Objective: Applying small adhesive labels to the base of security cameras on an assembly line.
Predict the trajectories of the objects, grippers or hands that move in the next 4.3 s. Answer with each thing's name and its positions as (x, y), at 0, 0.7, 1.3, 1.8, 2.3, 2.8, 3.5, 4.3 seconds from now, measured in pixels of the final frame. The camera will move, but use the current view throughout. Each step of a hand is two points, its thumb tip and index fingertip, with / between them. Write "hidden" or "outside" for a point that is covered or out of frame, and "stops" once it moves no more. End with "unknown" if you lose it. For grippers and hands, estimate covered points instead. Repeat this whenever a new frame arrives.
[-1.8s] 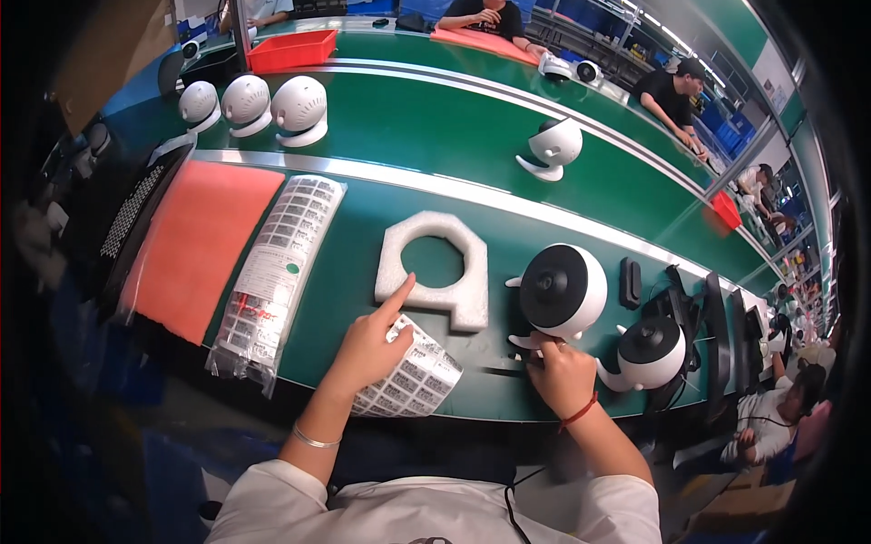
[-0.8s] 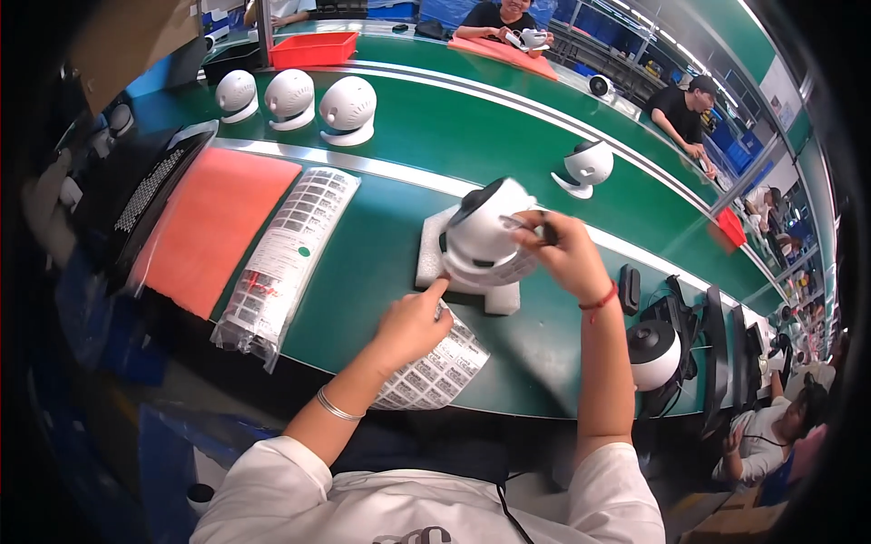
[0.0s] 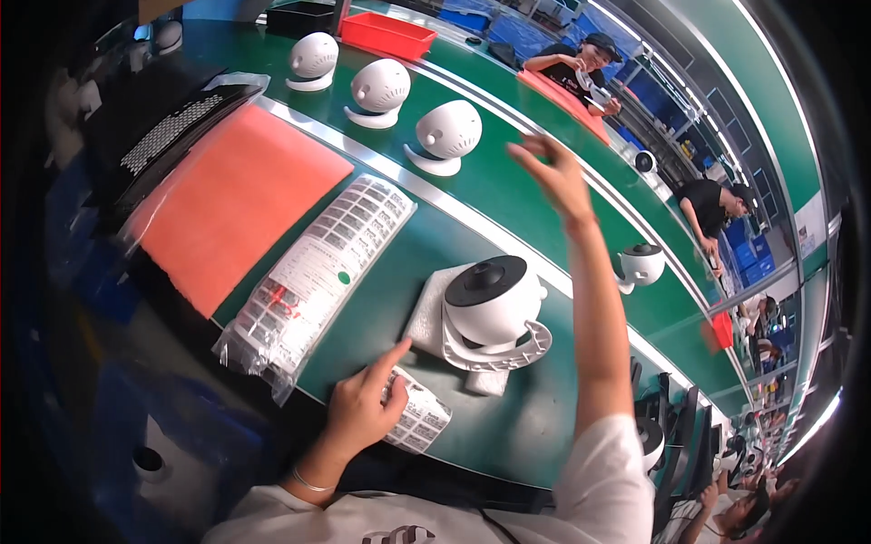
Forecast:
white dome security camera: (448, 133) (568, 228) (632, 345) (645, 356) stops
white dome security camera: (380, 90) (380, 90) (380, 90) (380, 90) (447, 130) (603, 301) (599, 323) (599, 323)
white dome security camera: (313, 60) (313, 60) (313, 60) (313, 60) (313, 60) (313, 60) (313, 60) (506, 73)
sheet of small adhesive labels: (415, 415) (381, 400) (388, 402) (414, 412) (413, 409) (405, 411) (411, 415) (407, 408)
black tweezers: hidden hidden hidden (547, 180) (450, 103) (448, 105) (444, 108) hidden
left hand: (399, 380)/(406, 339) (363, 362)/(377, 347) (373, 362)/(383, 344) (395, 376)/(406, 358) (384, 384)/(396, 366) (381, 373)/(390, 360) (392, 385)/(399, 369) (386, 380)/(391, 365)
right hand: (516, 156)/(530, 142) (527, 229)/(559, 190) (624, 364)/(653, 311) (540, 191)/(558, 159) (432, 132)/(471, 104) (601, 331)/(617, 260) (429, 121)/(455, 92) (533, 107)/(541, 49)

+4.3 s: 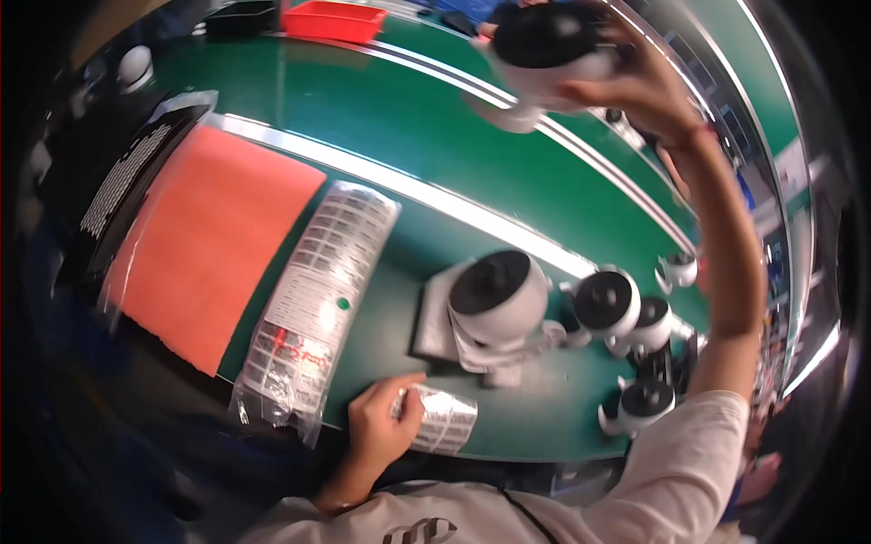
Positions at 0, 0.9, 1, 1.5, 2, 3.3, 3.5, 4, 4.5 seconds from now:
white dome security camera: (547, 57) (609, 416) (616, 420) stops
sheet of small adhesive labels: (440, 419) (491, 448) (504, 459) (502, 480) (481, 464) (465, 461) (463, 462) (469, 448) (458, 431)
black tweezers: hidden (621, 430) (626, 443) (568, 482) (559, 449) (561, 458) (562, 456) (559, 455) (531, 440)
left hand: (414, 392)/(417, 377) (475, 423)/(473, 405) (490, 432)/(485, 417) (506, 459)/(503, 441) (487, 441)/(488, 436) (466, 438)/(493, 412) (464, 441)/(494, 416) (471, 445)/(481, 408) (458, 409)/(471, 335)
right hand: (567, 94)/(566, 22) (598, 453)/(636, 384) (594, 460)/(642, 396) (539, 471)/(558, 464) (568, 434)/(548, 425) (534, 460)/(541, 450) (533, 459)/(536, 448) (531, 455)/(533, 448) (519, 424)/(520, 421)

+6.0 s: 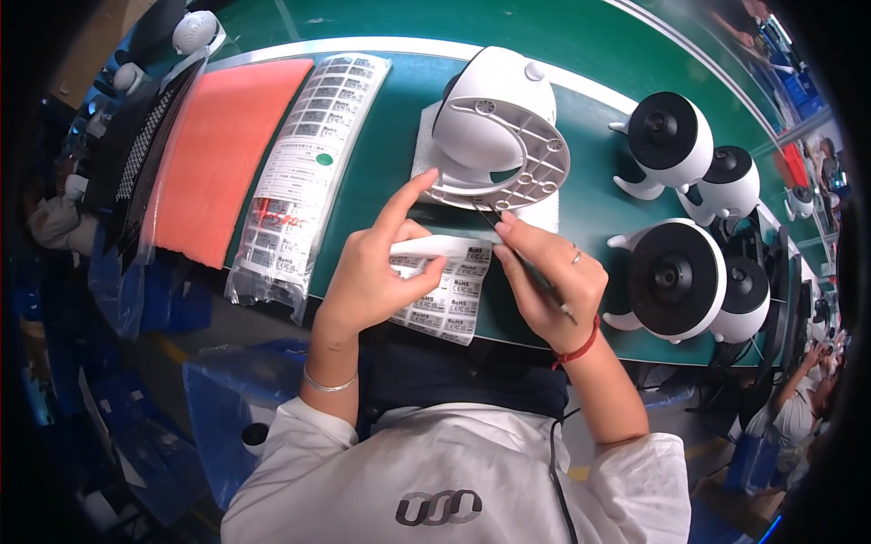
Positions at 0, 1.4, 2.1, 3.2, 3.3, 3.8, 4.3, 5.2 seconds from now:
white dome security camera: (495, 120) (496, 100) outside outside stops
white dome security camera: (668, 140) (668, 140) (668, 140) (668, 143) (657, 125) (621, 68) (600, 93) (537, 120)
sheet of small adhesive labels: (446, 287) (454, 291) (458, 292) (458, 289) (461, 289) (465, 288) (472, 287) (492, 356)
black tweezers: (528, 265) (541, 67) (505, 27) hidden hidden (653, 59) (650, 118) (572, 356)
left hand: (439, 262)/(429, 170) (460, 259)/(440, 170) (463, 266)/(446, 181) (457, 255)/(456, 183) (462, 253)/(458, 176) (474, 233)/(455, 149) (483, 236)/(464, 153) (470, 305)/(445, 313)
right hand: (504, 252)/(505, 229) (530, 92)/(546, 71) (510, 26)/(518, 29) (676, 203)/(708, 112) (661, 181)/(696, 94) (636, 105)/(645, 33) (650, 96)/(619, 55) (535, 338)/(540, 309)

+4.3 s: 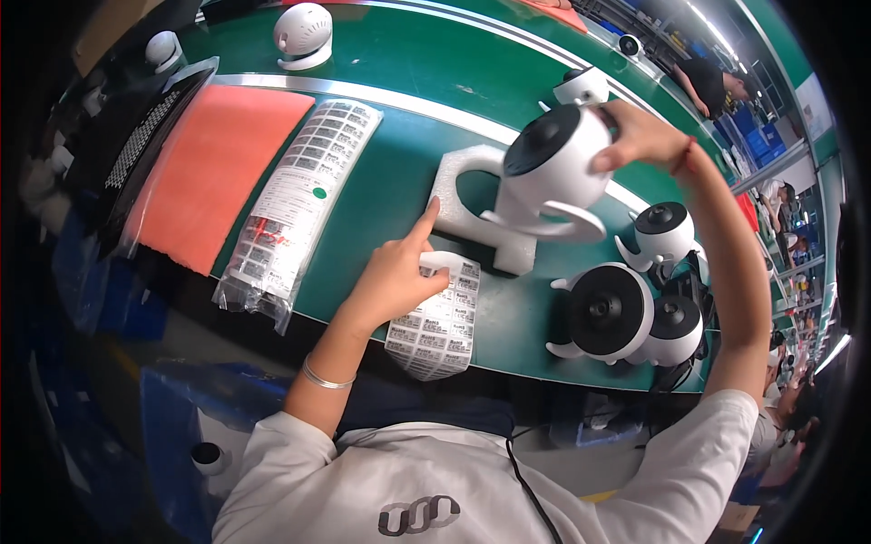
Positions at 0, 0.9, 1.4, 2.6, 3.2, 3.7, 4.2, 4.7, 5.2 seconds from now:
white dome security camera: (555, 163) (503, 179) stops
sheet of small adhesive labels: (435, 317) (457, 362) (431, 375) (431, 356) (434, 341) (425, 327) (448, 339) (444, 343) (424, 326)
black tweezers: (595, 182) (523, 360) (529, 368) (500, 341) (513, 322) (539, 343) (557, 351) (571, 335) (520, 314)
left hand: (448, 274)/(438, 203) (441, 321)/(418, 329) (443, 355)/(439, 327) (441, 326)/(432, 321) (434, 307)/(428, 300) (429, 287)/(423, 276) (454, 317)/(451, 302) (448, 322)/(461, 308) (455, 296)/(461, 213)
right hand: (595, 166)/(577, 129) (492, 347)/(498, 321) (476, 366)/(485, 353) (460, 334)/(475, 332) (475, 314)/(472, 306) (513, 347)/(527, 331) (517, 346)/(534, 329) (534, 333)/(544, 320) (506, 294)/(504, 278)

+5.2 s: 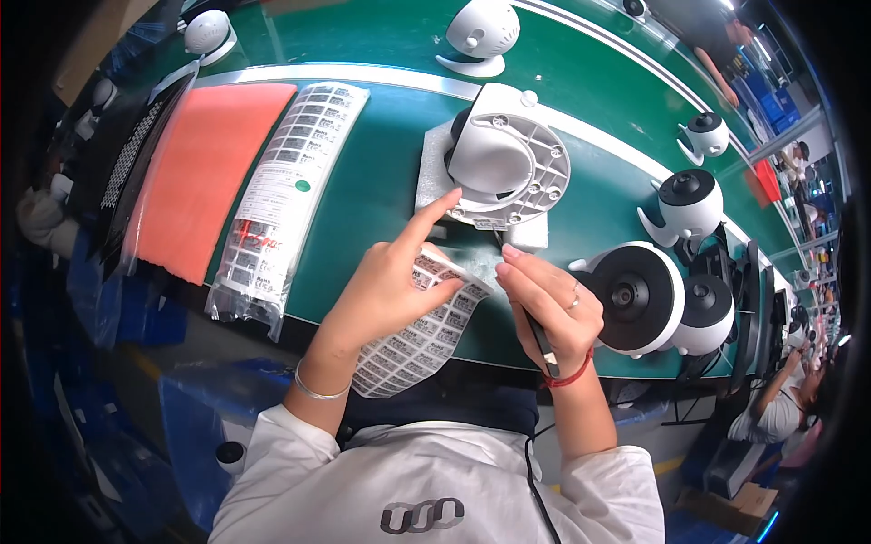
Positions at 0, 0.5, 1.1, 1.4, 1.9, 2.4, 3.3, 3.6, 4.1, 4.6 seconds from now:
white dome security camera: (501, 151) (501, 151) (501, 151) (501, 151) (496, 145) (488, 12) (510, 5) stops
white dome security camera: (482, 34) (482, 34) (482, 34) (482, 34) (482, 34) (482, 34) (610, 83) (625, 132) (618, 156) (618, 156)
white dome security camera: (208, 34) (208, 34) (208, 34) (208, 34) (208, 34) (208, 34) (208, 34) (208, 34) (208, 34) (305, 9)
sheet of small adhesive labels: (423, 325) (433, 311) (436, 308) (430, 310) (437, 311) (440, 323) (439, 323) (437, 318) (411, 319) (407, 324)
black tweezers: (528, 309) (514, 292) (539, 267) (516, 278) (590, 142) (456, 45) (606, 62) (567, 46) (457, 20) hidden
left hand: (457, 289)/(456, 195) (460, 293)/(458, 202) (463, 287)/(458, 194) (461, 287)/(458, 198) (465, 284)/(444, 195) (462, 303)/(441, 209) (460, 303)/(437, 211) (459, 301)/(438, 208) (425, 302)/(398, 227) (416, 300)/(406, 258)
right hand: (512, 286)/(508, 269) (501, 275)/(497, 253) (506, 247)/(515, 230) (493, 247)/(497, 236) (583, 162)/(569, 131) (483, 49)/(490, 51) (607, 108)/(621, 64) (629, 167)/(622, 86) (452, 44)/(467, 5) (308, 27)/outside

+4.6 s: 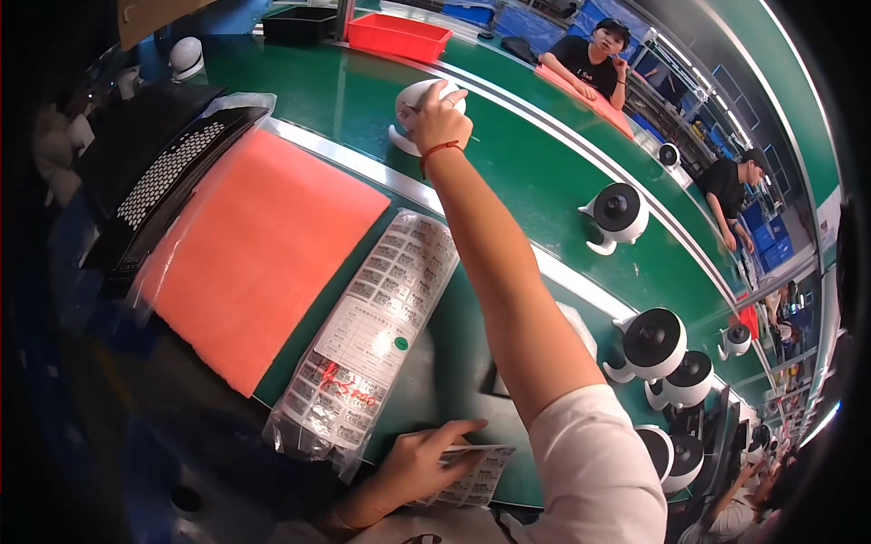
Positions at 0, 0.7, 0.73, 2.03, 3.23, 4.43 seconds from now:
white dome security camera: (425, 112) (590, 352) (588, 362) (570, 353) stops
sheet of small adhesive labels: (470, 475) (462, 465) (462, 466) (535, 526) (513, 489) (531, 504)
left hand: (479, 455)/(479, 422) (475, 441)/(473, 407) (475, 441)/(473, 409) (530, 522)/(535, 509) (514, 461)/(511, 454) (534, 487)/(531, 479)
right hand: (404, 119)/(448, 80) (607, 337)/(596, 280) (604, 343)/(592, 283) (567, 522)/(570, 507) (568, 502)/(594, 498) (573, 503)/(593, 491)

